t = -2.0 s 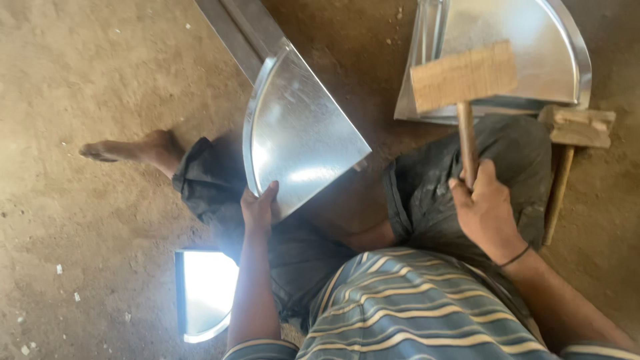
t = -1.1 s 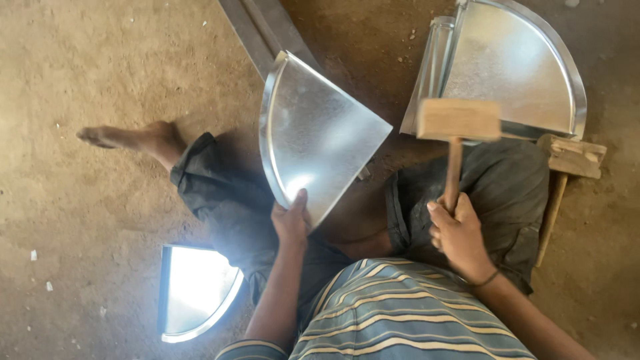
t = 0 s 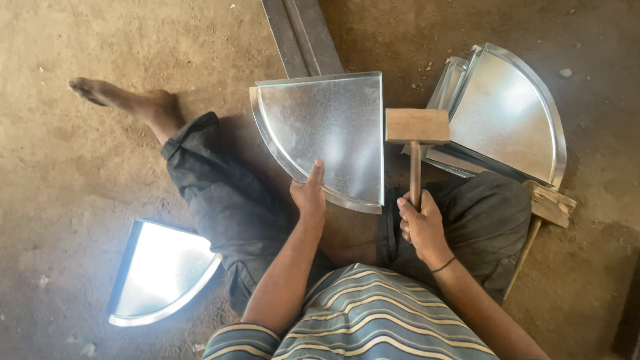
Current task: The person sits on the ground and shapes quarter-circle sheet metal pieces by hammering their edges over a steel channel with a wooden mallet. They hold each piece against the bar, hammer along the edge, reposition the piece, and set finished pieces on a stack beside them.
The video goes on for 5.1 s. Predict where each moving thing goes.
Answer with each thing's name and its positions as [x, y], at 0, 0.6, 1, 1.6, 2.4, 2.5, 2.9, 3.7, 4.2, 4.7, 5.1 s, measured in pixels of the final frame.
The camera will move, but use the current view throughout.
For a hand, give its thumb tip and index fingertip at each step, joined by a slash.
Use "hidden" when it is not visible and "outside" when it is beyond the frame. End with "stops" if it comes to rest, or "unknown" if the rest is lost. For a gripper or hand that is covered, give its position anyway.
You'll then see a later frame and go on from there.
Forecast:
wooden mallet with smooth block head: [416, 143] [387, 164] [385, 166] [387, 191] [386, 175] [385, 173] [385, 164] [409, 133] [378, 42] [375, 58] [407, 68]
quarter-circle sheet metal piece: [328, 135] [146, 232] [166, 278] [154, 267] stops
quarter-circle sheet metal piece: [505, 118] [505, 118] hidden hidden [327, 96] [312, 124] [300, 154] [310, 137] [312, 130] [312, 123] [310, 117]
left hand: [320, 161]/[318, 160] [138, 270]/[143, 265] [150, 291]/[164, 294] [187, 260]/[153, 262] [234, 174]/[256, 145] [222, 170]/[239, 151] [244, 182]/[260, 171] [306, 172]/[283, 165] [309, 172]/[289, 166] [308, 164]/[291, 161] [310, 156]/[293, 148]
right hand: [397, 203]/[404, 206] [378, 212]/[385, 212] [376, 212]/[381, 216] [359, 177]/[368, 169] [345, 167]/[349, 156] [353, 172]/[355, 158] [380, 206]/[396, 184] [401, 205]/[402, 194] [367, 122]/[375, 130] [393, 144]/[388, 152] [414, 162]/[404, 179]

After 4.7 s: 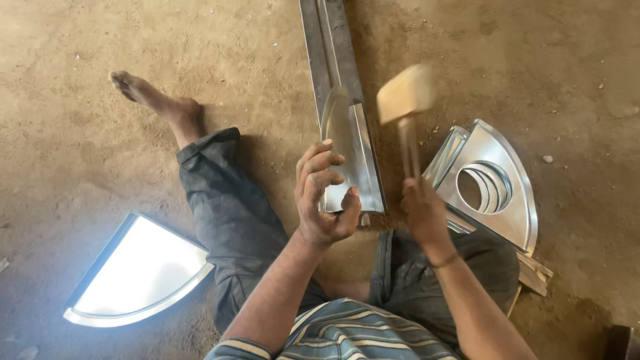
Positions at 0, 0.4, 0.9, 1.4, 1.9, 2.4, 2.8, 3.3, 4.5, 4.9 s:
wooden mallet with smooth block head: [406, 114] [435, 126] [437, 193] [421, 188] [406, 197] [426, 167] [431, 166] [397, 128] [383, 106] [385, 109]
quarter-circle sheet metal piece: [348, 155] [349, 149] [353, 145] [356, 145] [360, 147] [374, 165] [373, 165] [373, 161] stops
left hand: [348, 187]/[337, 181] [351, 181]/[343, 170] [352, 175]/[342, 164] [358, 174]/[347, 163] [361, 174]/[352, 165] [380, 194]/[373, 185] stops
right hand: [410, 189]/[403, 195] [430, 207]/[416, 221] [428, 248]/[426, 254] [424, 257]/[419, 269] [413, 257]/[418, 261] [425, 238]/[419, 251] [419, 217]/[416, 223] [402, 200]/[400, 212] [388, 161]/[391, 174] [391, 179]/[394, 192]

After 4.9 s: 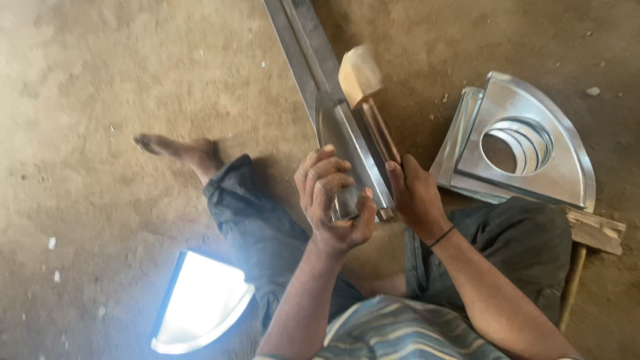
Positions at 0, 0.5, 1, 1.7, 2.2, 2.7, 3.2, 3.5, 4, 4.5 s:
wooden mallet with smooth block head: [365, 94] [382, 158] [427, 193] [459, 185] [436, 192] [424, 192] [452, 69] [372, 80] [459, 61] [417, 140]
quarter-circle sheet metal piece: [347, 155] [351, 156] [350, 160] [355, 167] [303, 152] [312, 137] [325, 124] [324, 122] [323, 118] [330, 110]
left hand: [361, 192]/[350, 183] [366, 189]/[350, 181] [366, 188]/[350, 182] [258, 191]/[260, 138] [278, 158]/[271, 161] [337, 181]/[333, 181] [358, 179]/[331, 160] [355, 175]/[325, 153] [352, 172]/[331, 151] [355, 168]/[334, 149]
right hand: [392, 164]/[400, 176] [415, 216]/[426, 223] [447, 250]/[450, 255] [468, 252]/[464, 251] [458, 252]/[465, 256] [448, 249]/[459, 258] [436, 184]/[432, 186] [395, 144]/[403, 160] [441, 170]/[432, 182] [423, 205]/[431, 215]

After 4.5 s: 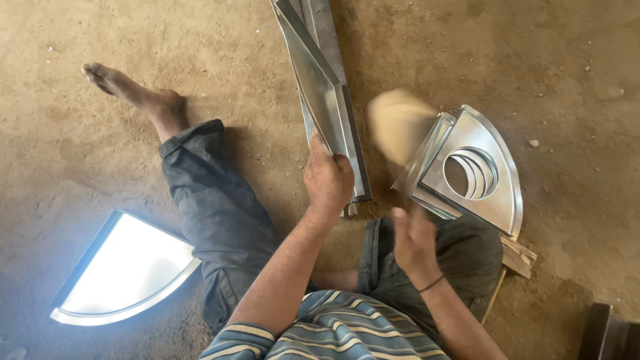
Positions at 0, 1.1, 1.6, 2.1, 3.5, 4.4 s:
wooden mallet with smooth block head: [403, 145] [385, 193] [412, 179] [373, 136] [395, 154] [432, 152]
quarter-circle sheet metal piece: [324, 95] [326, 108] [331, 116] [332, 119] [318, 176] [322, 171]
left hand: [335, 159]/[318, 135] [337, 158]/[311, 133] [342, 173]/[320, 141] [348, 190]/[323, 155] [280, 169]/[267, 169] [287, 161]/[274, 166]
right hand: [396, 208]/[399, 219] [401, 259]/[399, 261] [406, 237]/[401, 245] [386, 200]/[389, 209] [392, 195]/[400, 198] [400, 189]/[410, 192]

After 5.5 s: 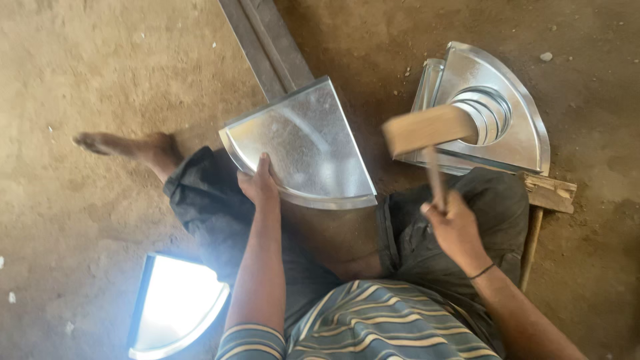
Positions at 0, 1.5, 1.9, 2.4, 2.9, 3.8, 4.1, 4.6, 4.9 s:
wooden mallet with smooth block head: [429, 146] [479, 146] [444, 150] [423, 161] [408, 153] [423, 121] [411, 118] [394, 110] [415, 117]
quarter-circle sheet metal piece: [302, 148] [294, 147] [294, 143] [302, 143] [308, 150] [319, 180] [323, 185] [320, 186] [317, 177]
left hand: [260, 147]/[251, 150] [265, 174]/[257, 180] [266, 168]/[257, 176] [272, 167]/[258, 173] [275, 176]/[258, 185] [285, 206]/[272, 210] [287, 212]/[275, 216] [286, 211]/[273, 217] [283, 203]/[273, 208]
right hand: [424, 205]/[434, 208] [449, 203]/[457, 207] [427, 213]/[436, 213] [425, 220]/[432, 221] [415, 208]/[428, 209] [402, 182]/[416, 181] [398, 178]/[408, 177] [394, 169]/[401, 169] [405, 176]/[414, 179]

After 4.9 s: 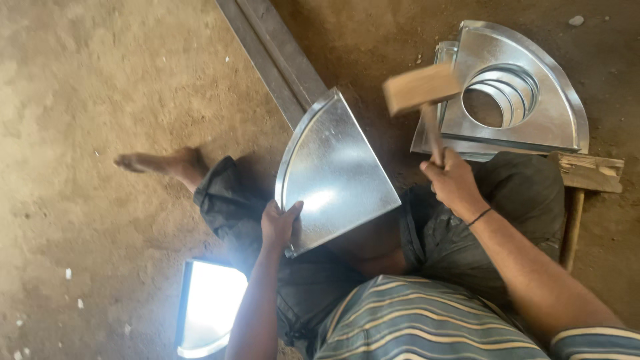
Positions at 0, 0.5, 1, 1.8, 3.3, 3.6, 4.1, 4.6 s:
wooden mallet with smooth block head: [426, 103] [413, 150] [476, 156] [427, 196] [436, 133] [404, 150] [404, 145] [351, 161]
quarter-circle sheet metal piece: [332, 175] [327, 164] [324, 162] [318, 169] [322, 166] [314, 168] [275, 175] [235, 156]
left hand: [301, 203]/[292, 209] [298, 191]/[286, 200] [296, 191]/[287, 196] [293, 198]/[288, 201] [314, 189]/[307, 191] [301, 192]/[296, 193] [227, 226]/[225, 192] [271, 174]/[240, 164]
right hand: [421, 166]/[432, 168] [434, 202]/[450, 199] [462, 228]/[471, 230] [441, 253]/[449, 255] [415, 187]/[424, 188] [405, 202]/[411, 201] [404, 199]/[410, 201] [380, 210]/[380, 207]

